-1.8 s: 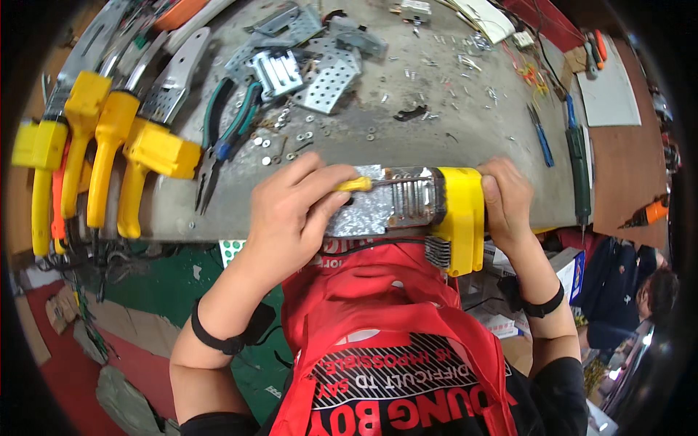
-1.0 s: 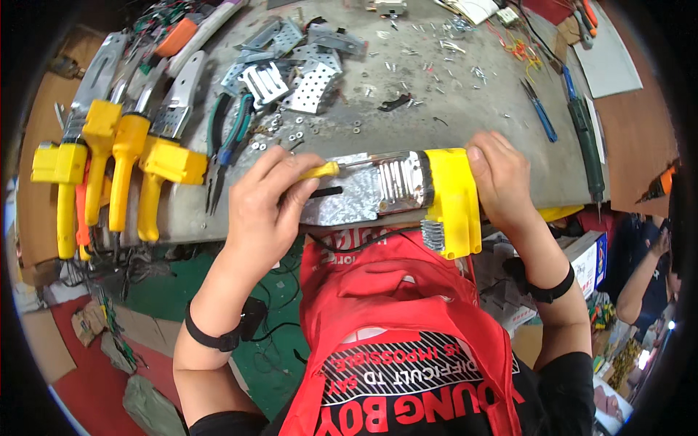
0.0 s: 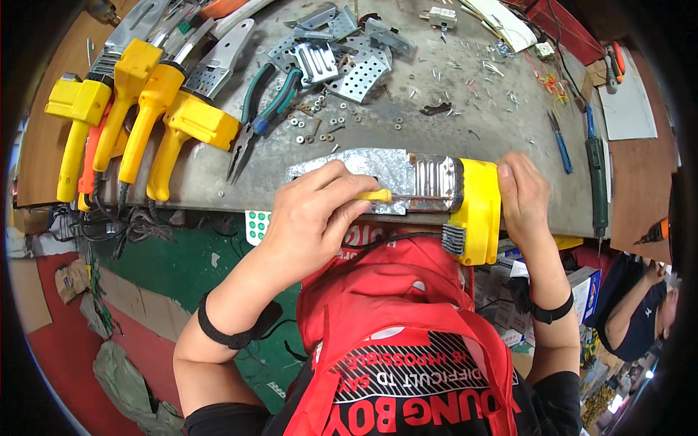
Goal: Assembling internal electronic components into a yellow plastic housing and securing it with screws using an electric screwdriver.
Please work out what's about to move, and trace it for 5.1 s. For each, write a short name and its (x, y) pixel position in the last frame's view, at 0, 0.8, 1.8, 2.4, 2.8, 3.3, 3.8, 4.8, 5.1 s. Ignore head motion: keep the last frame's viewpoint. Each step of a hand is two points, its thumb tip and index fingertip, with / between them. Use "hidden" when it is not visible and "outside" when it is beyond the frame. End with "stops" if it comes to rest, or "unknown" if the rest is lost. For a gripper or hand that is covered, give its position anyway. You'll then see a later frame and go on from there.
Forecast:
yellow pipe welder with metal heating plate: (447, 185) (447, 187) (447, 188) (453, 185) (452, 189) (458, 189) (457, 193) (420, 190) (422, 169)
yellow L-shaped housing cover: (481, 199) (482, 202) (480, 199) (485, 197) (483, 199) (489, 198) (491, 202) (446, 204) (442, 190)
yellow-handled screwdriver: (384, 195) (396, 197) (367, 180) (390, 168) (389, 171) (400, 169) (411, 169) hidden hidden
left hand: (356, 204)/(368, 185) (371, 205)/(384, 190) (346, 193)/(359, 175) (371, 176)/(382, 161) (367, 179)/(379, 164) (382, 178)/(387, 162) (388, 182)/(384, 170) (354, 170)/(346, 166) (361, 161)/(353, 153)
right hand: (502, 164)/(506, 173) (506, 168)/(505, 174) (519, 215)/(529, 204) (539, 208)/(541, 199) (509, 138)/(509, 125) (516, 173)/(519, 182) (516, 179)/(516, 185) (472, 189)/(475, 178) (466, 171)/(471, 162)

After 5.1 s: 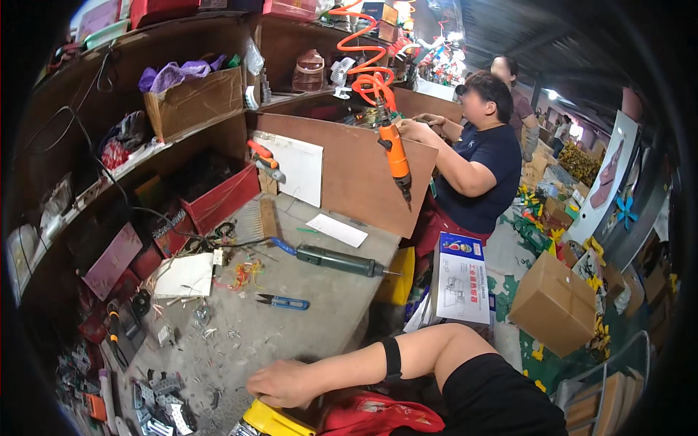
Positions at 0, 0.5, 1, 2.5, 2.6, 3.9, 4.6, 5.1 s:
yellow pipe welder with metal heating plate: (251, 426) (258, 435) (267, 432) outside outside (264, 431) (260, 429) (257, 429)
yellow L-shaped housing cover: (273, 421) (279, 422) (287, 417) (279, 434) (277, 435) (283, 415) (277, 415) (276, 416)
dark green electric screwdriver: (338, 261) (338, 261) (337, 260) (297, 332) (299, 329) (314, 320) (336, 243) (323, 278)
right hand: (265, 402)/(262, 394) (272, 403)/(267, 396) (355, 274)/(350, 250) (317, 292)/(302, 307) (309, 296)/(294, 311) (319, 283)/(304, 295) (319, 243)/(320, 237) (277, 392)/(271, 384)

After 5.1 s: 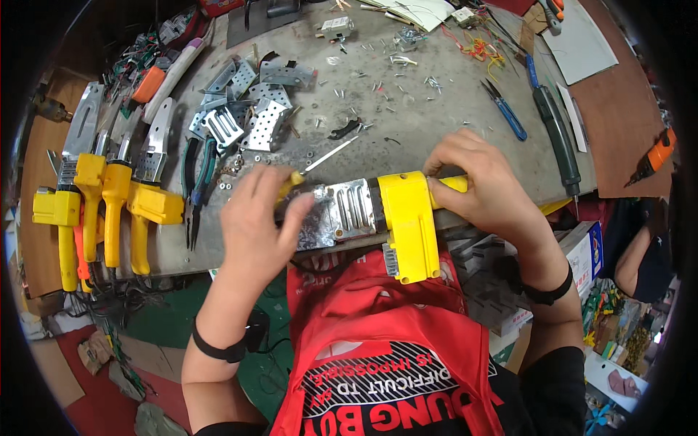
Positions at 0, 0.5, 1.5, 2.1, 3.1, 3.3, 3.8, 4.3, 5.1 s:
yellow pipe welder with metal heating plate: (371, 207) (374, 208) (369, 207) (369, 207) (364, 206) (368, 205) (372, 204) (370, 205) (312, 198)
yellow L-shaped housing cover: (409, 209) (412, 209) (406, 207) (406, 207) (403, 208) (406, 205) (410, 206) (412, 207) (350, 213)
yellow-handled screwdriver: (297, 178) (310, 183) (289, 152) (280, 170) stops
teal-handled needle-nose pliers: (195, 185) (195, 185) (195, 185) (193, 176) (553, 153) (526, 149) (496, 146) (487, 143) (495, 62)
left hand: (306, 197)/(290, 177) (323, 205)/(301, 187) (285, 164)/(280, 155) (195, 213)/(184, 200) (367, 228)/(361, 192) (371, 236)/(367, 183) (370, 231)/(365, 179) (370, 232)/(367, 179) (320, 222)/(312, 175)
right hand: (434, 184)/(438, 170) (440, 183)/(441, 172) (507, 173)/(510, 150) (507, 182)/(507, 168) (575, 131)/(590, 76) (536, 135)/(558, 104) (496, 142)/(503, 84) (474, 149)/(465, 96) (387, 78)/(433, 26)

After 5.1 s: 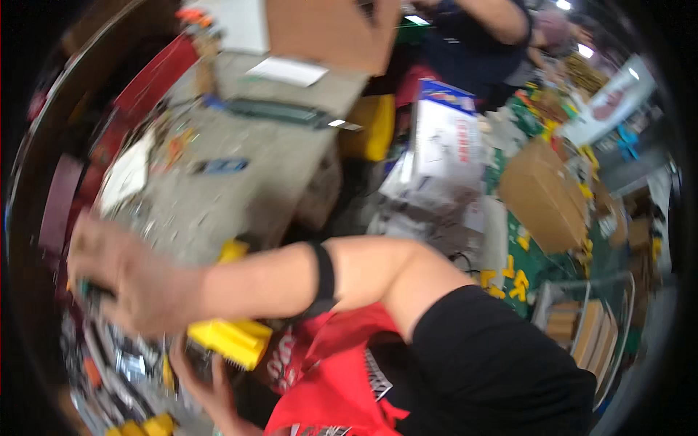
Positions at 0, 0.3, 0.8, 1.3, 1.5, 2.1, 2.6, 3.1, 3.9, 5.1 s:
yellow pipe welder with metal heating plate: (202, 344) (217, 325) (216, 327) (212, 329) (211, 331) (202, 336) (232, 286) (239, 274) (226, 326) (205, 336)
yellow L-shaped housing cover: (226, 332) (236, 304) (236, 305) (230, 308) (229, 308) (242, 269) (231, 270) (236, 262) (222, 276) (153, 323)
teal-handled needle-nose pliers: (93, 289) (225, 158) (271, 141) stops
left hand: (218, 354)/(185, 335) (232, 340)/(198, 318) (233, 339)/(196, 322) (219, 348)/(185, 332) (222, 333)/(194, 313) (254, 271)/(231, 256) (243, 278)/(212, 264) (248, 272)/(219, 261) (234, 274)/(205, 265) (152, 266)/(155, 250)
right hand: (112, 305)/(88, 284) (234, 162)/(204, 156) (227, 261)/(225, 250) (158, 250)/(153, 234) (264, 215)/(261, 205) (266, 237)/(260, 229) (254, 241)/(251, 233) (247, 247)/(230, 245) (240, 268)/(224, 259) (138, 265)/(117, 244)

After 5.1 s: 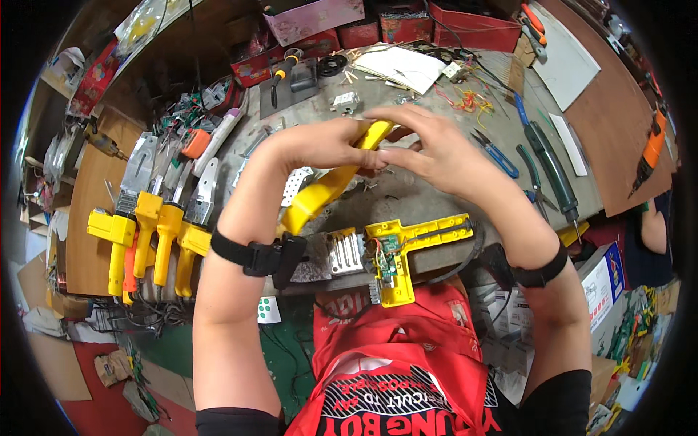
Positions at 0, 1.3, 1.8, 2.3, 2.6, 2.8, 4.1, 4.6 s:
yellow L-shaped housing cover: (322, 191) (278, 202) (280, 193) (271, 204) (271, 210) (271, 214) (271, 196) (268, 197)
left hand: (389, 161)/(385, 147) (241, 161)/(246, 164) (235, 144)/(251, 147) (230, 159)/(245, 163) (234, 161)/(246, 165) (237, 165)/(242, 167) (274, 220)/(254, 177) (271, 223)/(238, 180)
right hand: (383, 148)/(378, 112) (313, 158)/(318, 153) (318, 138)/(325, 135) (312, 154)/(313, 148) (314, 159)/(314, 146) (315, 188)/(305, 154) (333, 184)/(320, 165) (324, 184)/(313, 169)

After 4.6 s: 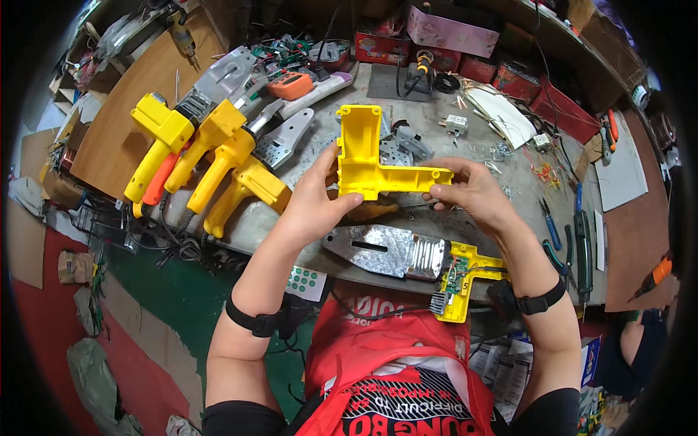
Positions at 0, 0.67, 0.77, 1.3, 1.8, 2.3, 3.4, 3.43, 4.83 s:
yellow L-shaped housing cover: (368, 173) (404, 180) (398, 170) (359, 152) (355, 206) (363, 213) (356, 200) (355, 202) (352, 166)
dark green electric screwdriver: (583, 251) (583, 251) (583, 251) (597, 232) (569, 170) (543, 152) (544, 155) (543, 156) (550, 175)
left hand: (360, 199)/(341, 141) (390, 203)/(408, 158) (390, 191)/(401, 150) (368, 155)/(364, 118) (354, 152)/(368, 127) (367, 163)/(368, 134) (357, 160)/(353, 127) (356, 160)/(353, 129) (353, 177)/(369, 135)
right hand: (431, 187)/(421, 169) (425, 178)/(414, 170) (461, 164)/(448, 146) (587, 251)/(594, 238) (592, 152)/(574, 143) (565, 133)/(544, 126) (559, 135)/(541, 129) (560, 134)/(542, 128) (578, 157)/(564, 148)

